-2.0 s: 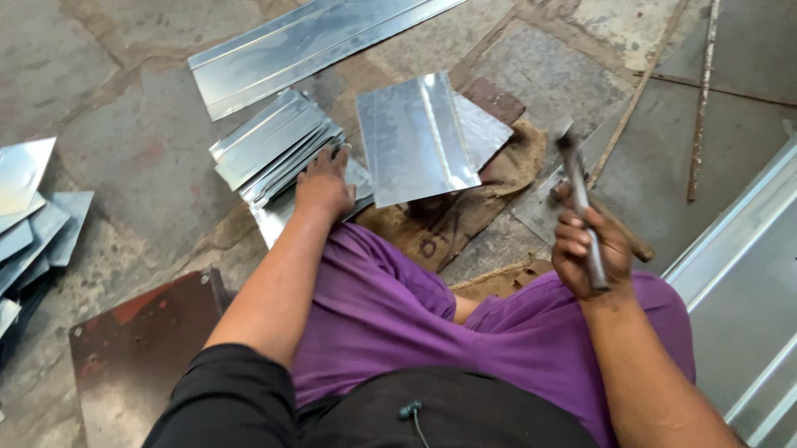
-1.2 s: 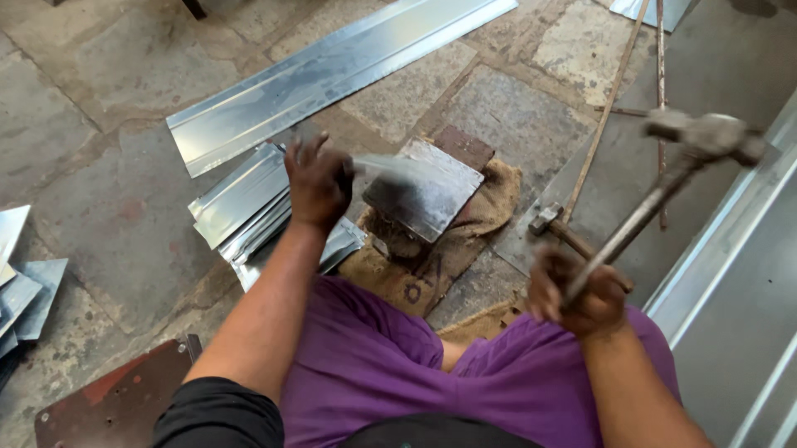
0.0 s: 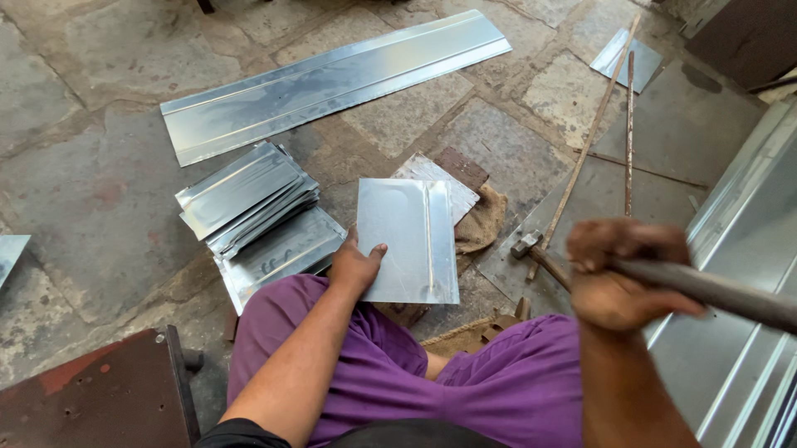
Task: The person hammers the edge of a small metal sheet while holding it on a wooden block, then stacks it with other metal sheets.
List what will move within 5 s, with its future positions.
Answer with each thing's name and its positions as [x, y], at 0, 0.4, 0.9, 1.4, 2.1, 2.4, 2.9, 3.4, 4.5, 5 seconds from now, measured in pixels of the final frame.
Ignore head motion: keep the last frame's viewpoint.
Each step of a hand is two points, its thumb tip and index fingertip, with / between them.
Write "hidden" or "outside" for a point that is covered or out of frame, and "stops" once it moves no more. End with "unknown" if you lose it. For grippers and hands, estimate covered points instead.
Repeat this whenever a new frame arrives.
ball-peen hammer: [710, 289] [455, 193] [459, 207] [536, 179] [580, 182] [484, 181] [463, 215] [492, 209] [564, 166] [535, 170]
small ridged metal sheet: [407, 240] [409, 243] [411, 241] [412, 236] [414, 235] [413, 232] [415, 225] [415, 226] [411, 219] [408, 217]
left hand: [383, 247]/[356, 227] [385, 248]/[359, 225] [387, 245]/[355, 223] [381, 241]/[367, 228] [380, 242]/[356, 217] [378, 239]/[359, 216] [383, 242]/[368, 229] stops
right hand: [683, 308]/[617, 254] [478, 219]/[476, 249] [477, 236]/[478, 260] [518, 239]/[496, 253] [529, 205]/[521, 209] [489, 218]/[494, 218] [465, 238]/[473, 233] [486, 233]/[492, 215] [536, 226]/[535, 201] [530, 228]/[530, 212]

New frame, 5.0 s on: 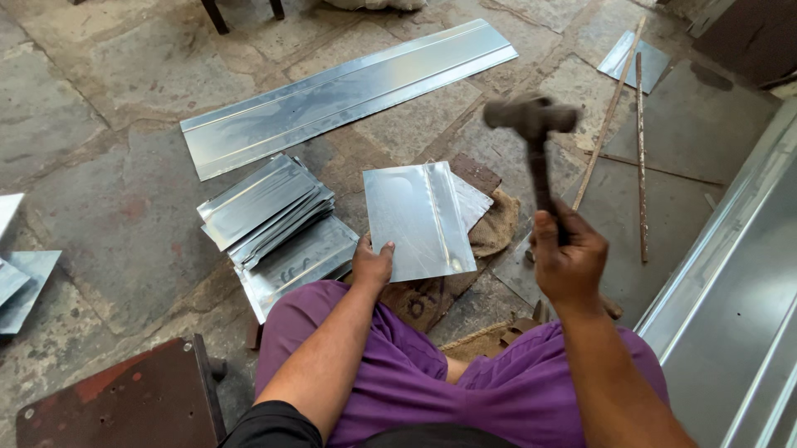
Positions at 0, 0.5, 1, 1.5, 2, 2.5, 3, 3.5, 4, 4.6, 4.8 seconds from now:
ball-peen hammer: [539, 168] [493, 202] [481, 216] [474, 239] [509, 228] [473, 257] [499, 246] [478, 235] [480, 249] stops
small ridged metal sheet: [417, 221] [413, 221] [408, 215] [410, 212] [406, 211] [402, 209] [360, 214] outside outside stops
left hand: [390, 244]/[378, 238] [387, 240]/[374, 238] [382, 235]/[370, 235] [383, 235]/[370, 236] [380, 234]/[367, 235] [377, 233]/[365, 233] [319, 229]/[315, 227] outside [226, 268]/[235, 274] [231, 244]/[230, 259] [228, 237]/[227, 248]
right hand: [536, 224]/[537, 210] [504, 238]/[508, 226] [489, 248]/[497, 239] [480, 267]/[484, 250] [507, 262]/[509, 246] [481, 281]/[493, 264] [503, 272]/[504, 264] [481, 264]/[500, 241] [486, 281]/[487, 287] [490, 272]/[489, 275] [493, 268]/[491, 270]

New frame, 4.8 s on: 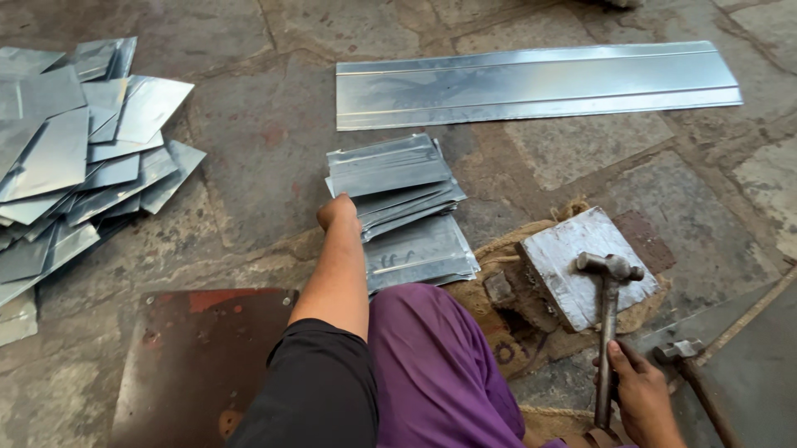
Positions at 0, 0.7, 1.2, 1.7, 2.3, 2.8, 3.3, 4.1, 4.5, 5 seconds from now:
ball-peen hammer: [608, 317] [611, 334] [611, 334] [611, 334] [672, 327] outside outside outside [763, 266] [641, 321]
small ridged metal sheet: [387, 167] [440, 190] [472, 361] [463, 348] [529, 323] [534, 323] [539, 321] [537, 312] stops
left hand: [344, 192]/[340, 201] [349, 98]/[344, 105] [433, 265]/[429, 251] [420, 295]/[420, 287] [481, 293]/[465, 267] [491, 305]/[468, 253] [493, 302]/[473, 248] [492, 296]/[466, 243] [491, 296]/[470, 244] [490, 293]/[474, 245]
right hand: [615, 346]/[608, 344] outside [699, 386]/[680, 372] [655, 395]/[672, 379] [649, 390]/[667, 364] outside outside outside [742, 362]/[759, 343] [630, 371]/[651, 347]

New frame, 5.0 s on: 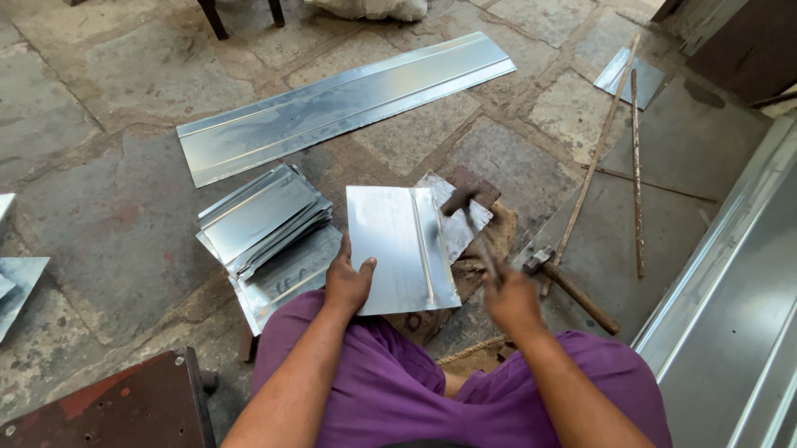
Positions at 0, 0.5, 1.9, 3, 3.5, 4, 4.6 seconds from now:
ball-peen hammer: [477, 234] [693, 212] [699, 233] [525, 185] [466, 252] [642, 282] [702, 246]
small ridged metal sheet: [400, 250] [399, 246] [392, 236] [386, 236] stops
left hand: [372, 262]/[346, 230] [372, 258]/[346, 228] [367, 249]/[345, 225] [357, 248]/[346, 227] stops
right hand: [481, 271]/[490, 249] [685, 214]/[679, 201] [613, 234]/[613, 218] [528, 236]/[535, 215] [472, 272]/[477, 252] [536, 265]/[545, 242] [626, 274]/[619, 253]

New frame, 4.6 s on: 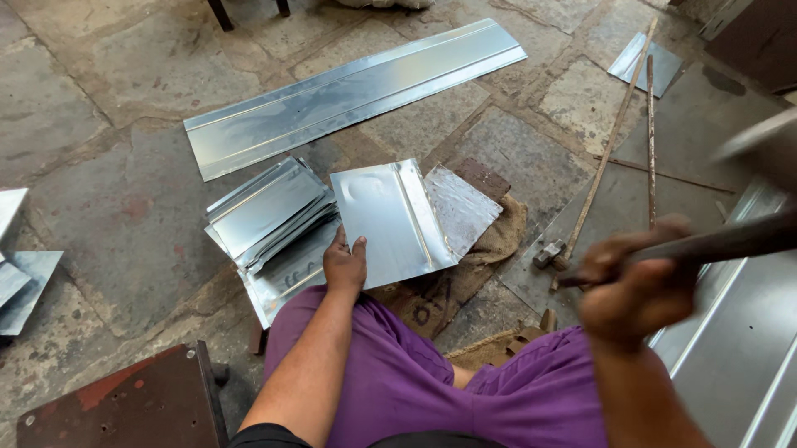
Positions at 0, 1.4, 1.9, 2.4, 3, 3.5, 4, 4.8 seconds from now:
ball-peen hammer: [722, 243] [481, 210] [577, 174] [512, 212] [496, 237] [547, 287] [544, 287] [723, 183]
small ridged metal sheet: [391, 224] [413, 244] [413, 246] [413, 244] [405, 243] [423, 209] [428, 216] [420, 246]
left hand: [363, 239]/[349, 221] [386, 254]/[366, 224] [386, 254]/[365, 222] [384, 252]/[363, 228] [377, 249]/[366, 238] [403, 199]/[402, 194] [363, 213]/[345, 205] [396, 257]/[363, 235]
right hand: [640, 271]/[632, 250] [487, 216]/[492, 189] [544, 194]/[546, 184] [502, 228]/[505, 207] [497, 253]/[506, 234] [538, 276]/[537, 279] [536, 275]/[538, 280] [736, 159]/[716, 170]

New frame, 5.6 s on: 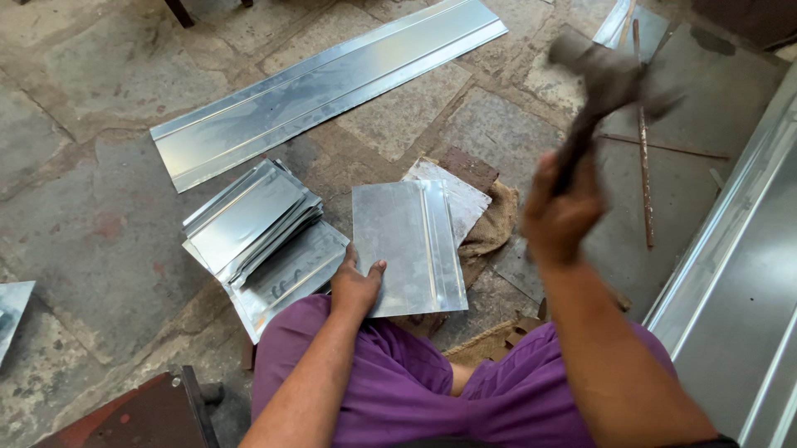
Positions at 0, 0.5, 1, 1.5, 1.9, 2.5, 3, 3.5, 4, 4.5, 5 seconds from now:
ball-peen hammer: [583, 131] [583, 122] [536, 132] [493, 187] [547, 187] [600, 185] [717, 109] [570, 135] [499, 213] [503, 223] [695, 174]
right hand: [545, 164]/[557, 138] [554, 160]/[573, 129] [532, 169]/[540, 146] [493, 205]/[506, 177] [523, 200]/[531, 188] [549, 202]/[570, 173] [625, 172]/[646, 144] [554, 179]/[570, 155] [495, 229]/[504, 204] [496, 236]/[498, 203] [604, 207]/[600, 196]

